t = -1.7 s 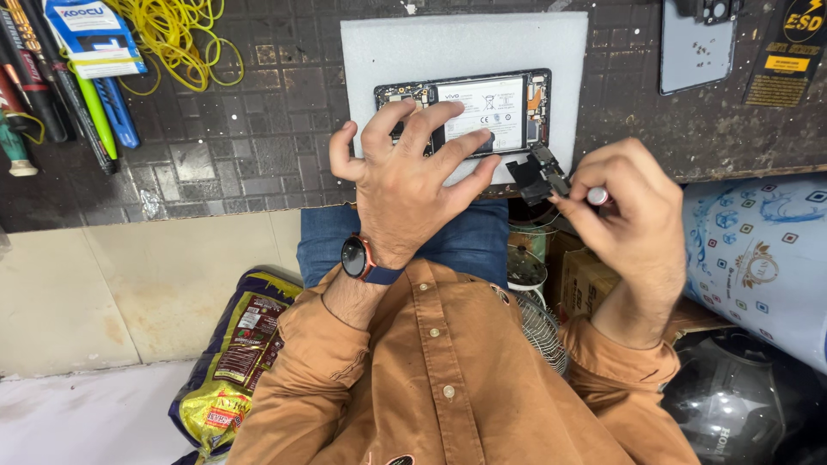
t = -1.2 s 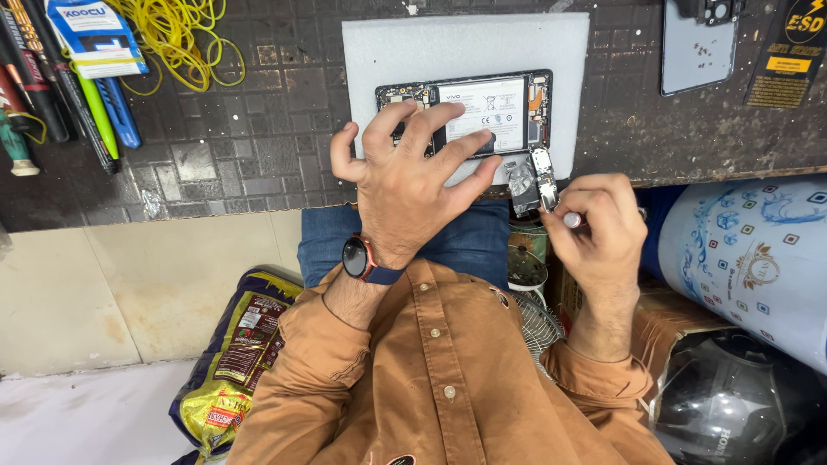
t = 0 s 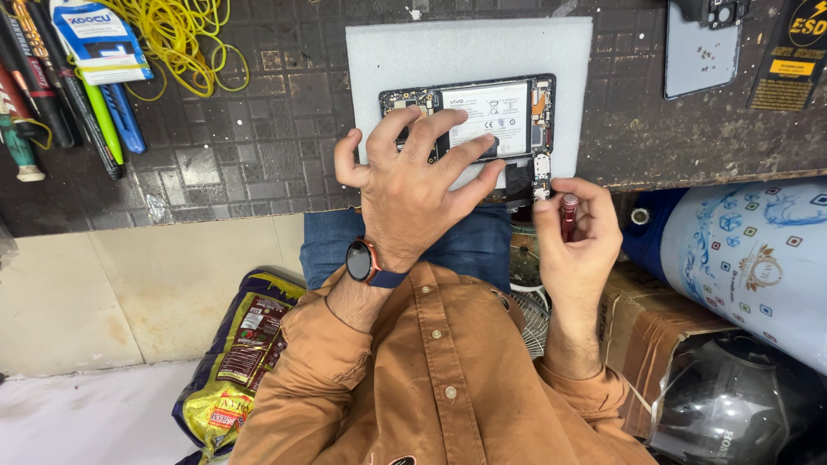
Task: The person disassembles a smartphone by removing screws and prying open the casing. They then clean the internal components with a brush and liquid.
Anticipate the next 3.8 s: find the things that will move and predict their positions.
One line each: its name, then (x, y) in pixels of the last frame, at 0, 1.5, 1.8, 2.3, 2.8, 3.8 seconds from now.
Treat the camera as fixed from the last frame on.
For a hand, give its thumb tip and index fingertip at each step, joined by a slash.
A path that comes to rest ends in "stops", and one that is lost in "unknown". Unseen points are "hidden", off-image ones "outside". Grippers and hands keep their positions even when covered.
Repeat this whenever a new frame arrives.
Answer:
black and silver speaker module: (530, 178) (553, 183) (653, 154) (727, 46) (704, 11) (695, 24)
pink-red precision screwdriver: (569, 214) (613, 182) (723, 164) (807, 81) (786, 43) (551, 104)
left hand: (498, 161)/(483, 145) (497, 163)/(482, 150) (496, 162)/(480, 151) (491, 163)/(475, 152) (489, 164)/(474, 153) (401, 173)/(395, 158)
right hand: (542, 199)/(557, 185) (591, 176)/(585, 168) (688, 153)/(681, 155) (785, 47)/(781, 63) (747, 30)/(769, 27) (553, 119)/(545, 81)

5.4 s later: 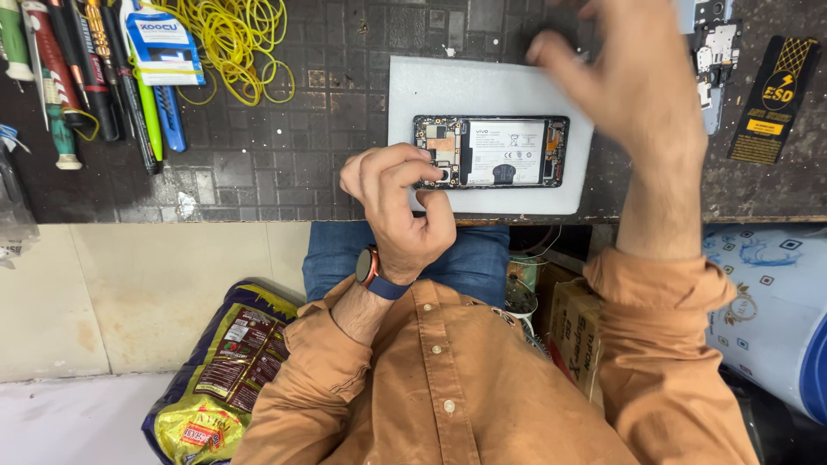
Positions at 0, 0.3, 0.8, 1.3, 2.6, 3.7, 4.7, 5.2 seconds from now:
left hand: (419, 189)/(429, 172) (417, 187)/(427, 166) (420, 180)/(423, 144) (423, 179)/(428, 142) (428, 175)/(430, 139) (426, 174)/(430, 141) (455, 164)/(441, 135) (453, 164)/(439, 135)

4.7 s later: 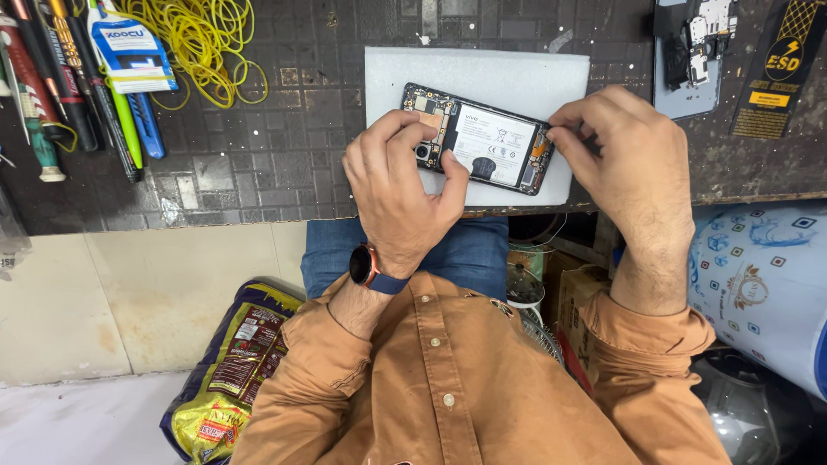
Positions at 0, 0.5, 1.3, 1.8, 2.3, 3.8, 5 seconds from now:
opened blue smartphone: (476, 139) (478, 140) (480, 149) (506, 123) (441, 196) (548, 196) (562, 187)
left hand: (444, 156)/(426, 127) (443, 156)/(424, 127) (424, 170)/(414, 126) (420, 177)/(351, 141) (463, 216)/(475, 134) (160, 185)/(141, 193) (103, 139)/(81, 129)
right hand: (552, 134)/(561, 120) (528, 157)/(555, 112) (504, 203)/(528, 121) (510, 212)/(570, 125) (453, 304)/(502, 188) (532, 212)/(553, 180) (541, 202)/(569, 170)

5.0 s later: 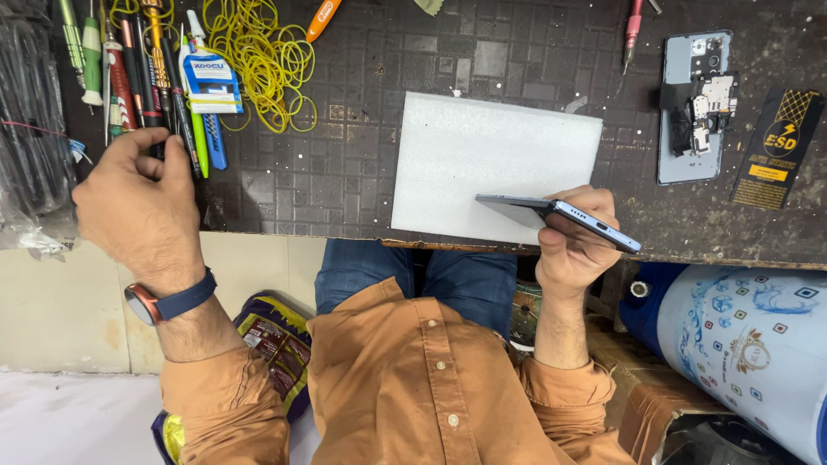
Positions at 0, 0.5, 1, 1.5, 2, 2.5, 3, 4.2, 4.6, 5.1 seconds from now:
opened blue smartphone: (558, 220) (559, 220) (559, 217) (558, 214) (563, 210) (562, 200) (561, 197) (570, 196) (567, 194) (563, 197)
silver metal tweezers: hidden (177, 112) (70, 56) (105, 67) (22, 81) (323, 194) (394, 193) hidden (89, 94) (113, 85)
left hand: (175, 144)/(160, 134) (170, 142)/(163, 139) (32, 117)/(55, 137) (49, 109)/(71, 127) (6, 123)/(58, 162) (254, 166)/(275, 149) (320, 135)/(342, 152) (72, 89)/(75, 76) (101, 141)/(73, 111) (84, 144)/(56, 129)
right hand: (539, 230)/(565, 206) (538, 229)/(565, 204) (537, 225)/(562, 205) (537, 224)/(560, 199) (543, 224)/(565, 190) (545, 219)/(566, 196) stops

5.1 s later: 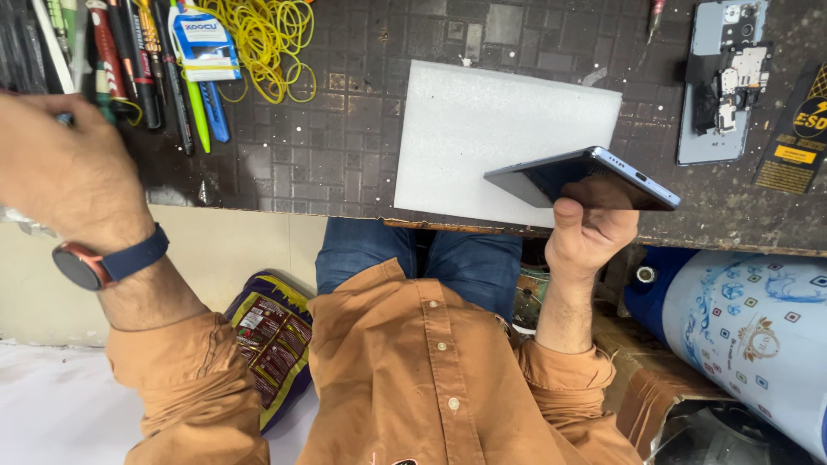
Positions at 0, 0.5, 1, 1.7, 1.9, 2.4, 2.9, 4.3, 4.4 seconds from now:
opened blue smartphone: (581, 181) (576, 178) (570, 181) (560, 195) (517, 217) (464, 199) (491, 185) (508, 176) (513, 179)
silver metal tweezers: (80, 49) (279, 74) (493, 101) (546, 100) (546, 100) (546, 100) (548, 113) (671, 162) (667, 161)
white foam pad: (507, 145) (507, 145) (507, 145) (507, 145) (500, 137) (512, 146) (503, 175) (503, 155) (503, 155)
right hand: (561, 200)/(587, 178) (557, 194)/(585, 169) (551, 198)/(583, 168) (532, 209)/(555, 187) (523, 220)/(528, 195) (534, 146)/(544, 115) (529, 116)/(550, 129) (668, 164)/(677, 153) (664, 160)/(676, 149)

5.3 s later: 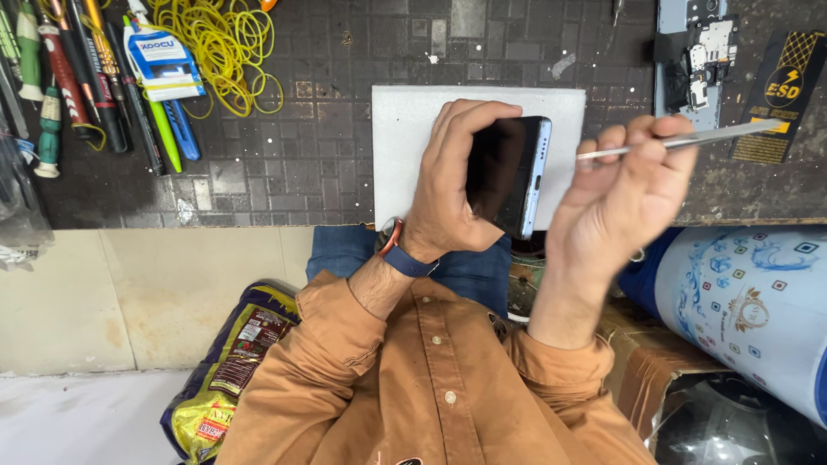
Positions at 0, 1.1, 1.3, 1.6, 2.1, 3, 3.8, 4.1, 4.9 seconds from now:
silver metal tweezers: (678, 141) (709, 177) (698, 139) (700, 167) (591, 303) (636, 280) (675, 199) (681, 151) (577, 288)
left hand: (519, 188)/(507, 110) (517, 190)/(510, 120) (516, 192)/(511, 119) (509, 183)/(505, 117) (513, 171)/(507, 112) (535, 193)/(504, 121) (520, 185)/(507, 120) (525, 190)/(511, 120) (510, 178)/(500, 119)
right hand: (654, 146)/(651, 138) (584, 197)/(630, 160) (558, 180)/(603, 150) (546, 177)/(582, 161) (514, 219)/(549, 222) (544, 236)/(594, 245) (548, 206)/(580, 182) (553, 188)/(584, 178) (506, 223)/(536, 220)

